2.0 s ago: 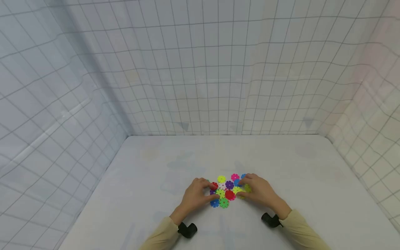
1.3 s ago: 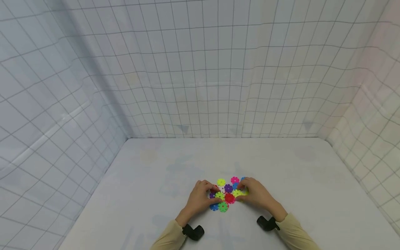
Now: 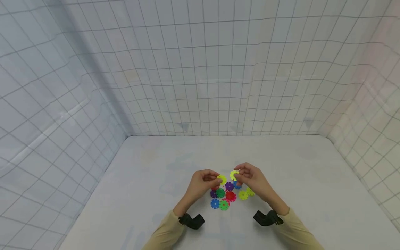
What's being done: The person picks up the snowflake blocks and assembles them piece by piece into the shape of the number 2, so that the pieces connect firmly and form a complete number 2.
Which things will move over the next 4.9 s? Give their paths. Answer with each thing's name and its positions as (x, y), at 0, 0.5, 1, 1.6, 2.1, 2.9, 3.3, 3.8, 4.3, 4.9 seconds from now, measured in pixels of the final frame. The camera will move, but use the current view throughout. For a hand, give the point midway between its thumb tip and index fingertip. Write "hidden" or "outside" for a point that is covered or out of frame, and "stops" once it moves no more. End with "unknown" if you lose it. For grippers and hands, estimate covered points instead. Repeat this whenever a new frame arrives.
yellow snowflake block: (221, 178) (223, 176) (224, 175) (225, 178) (224, 179) (224, 178) (223, 178) (223, 178) (219, 173) (219, 170)
yellow snowflake block: (235, 176) (234, 175) (233, 176) (232, 178) (231, 179) (230, 179) (230, 180) (231, 179) (227, 175) (226, 170)
left hand: (214, 179) (216, 176) (217, 176) (217, 180) (217, 181) (217, 180) (217, 180) (218, 179) (214, 175) (212, 171)
right hand: (228, 173) (228, 172) (228, 173) (227, 176) (226, 176) (225, 176) (225, 176) (226, 175) (237, 178) (244, 189)

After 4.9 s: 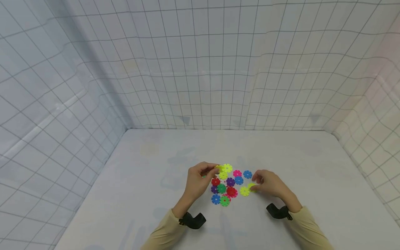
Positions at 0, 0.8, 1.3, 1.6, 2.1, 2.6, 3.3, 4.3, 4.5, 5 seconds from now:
yellow snowflake block: (252, 187) (252, 187) (253, 186) (251, 184) (245, 173) (241, 170) (239, 170) stops
right hand: (245, 186) (245, 188) (245, 186) (243, 182) (239, 173) (236, 172) (235, 172) stops

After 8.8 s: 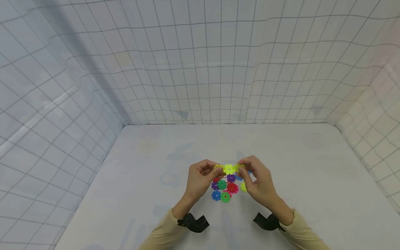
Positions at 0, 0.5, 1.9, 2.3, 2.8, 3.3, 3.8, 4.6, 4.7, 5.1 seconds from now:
yellow snowflake block: (220, 167) (221, 167) (211, 167) (212, 169) (213, 169) (215, 171) (216, 171) (217, 173) (218, 173) (216, 168)
yellow snowflake block: (229, 169) (230, 168) (221, 165) (222, 167) (223, 168) (224, 169) (226, 171) (227, 175) (227, 174) (224, 170)
yellow snowflake block: (239, 167) (241, 167) (243, 179) (245, 182) stops
red snowflake block: (233, 187) (233, 187) (233, 187) (233, 187) (233, 186) (237, 170) (236, 169) (234, 173) (235, 172) (233, 170)
right hand: (231, 168) (232, 170) (235, 177) (229, 183) (227, 186) (233, 170) (231, 172) (230, 177) (230, 176) (229, 173)

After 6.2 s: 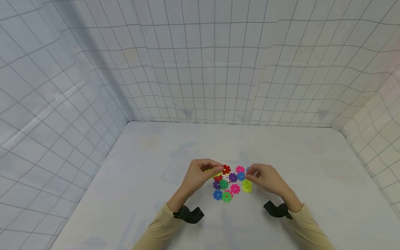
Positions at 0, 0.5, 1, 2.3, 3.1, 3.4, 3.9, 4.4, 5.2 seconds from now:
yellow snowflake block: (209, 171) (208, 173) (210, 176) (209, 172) (211, 179) stops
yellow snowflake block: (247, 183) (247, 183) (247, 183) (239, 174) (239, 174) (239, 175) (237, 172) (235, 174) (234, 175)
right hand: (239, 177) (240, 183) (240, 182) (233, 173) unknown

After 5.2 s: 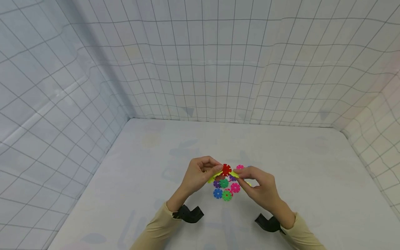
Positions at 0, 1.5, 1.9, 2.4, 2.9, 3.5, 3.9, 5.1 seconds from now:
yellow snowflake block: (211, 180) (209, 173) (208, 170) (210, 170) (212, 170) (217, 172) (221, 168) (213, 168)
yellow snowflake block: (218, 174) (219, 177) (219, 175) (221, 171) (224, 172) (227, 171) (231, 169) (223, 167)
yellow snowflake block: (234, 174) (236, 177) (234, 174) (241, 173) (244, 168) (246, 168) hidden (243, 169)
red snowflake block: (226, 169) (228, 172) (228, 171) (232, 173) (231, 166) (237, 169) (239, 168) (234, 167)
right hand: (231, 180) (234, 184) (229, 180) (236, 174) (238, 166) (232, 172) (236, 169) (236, 165)

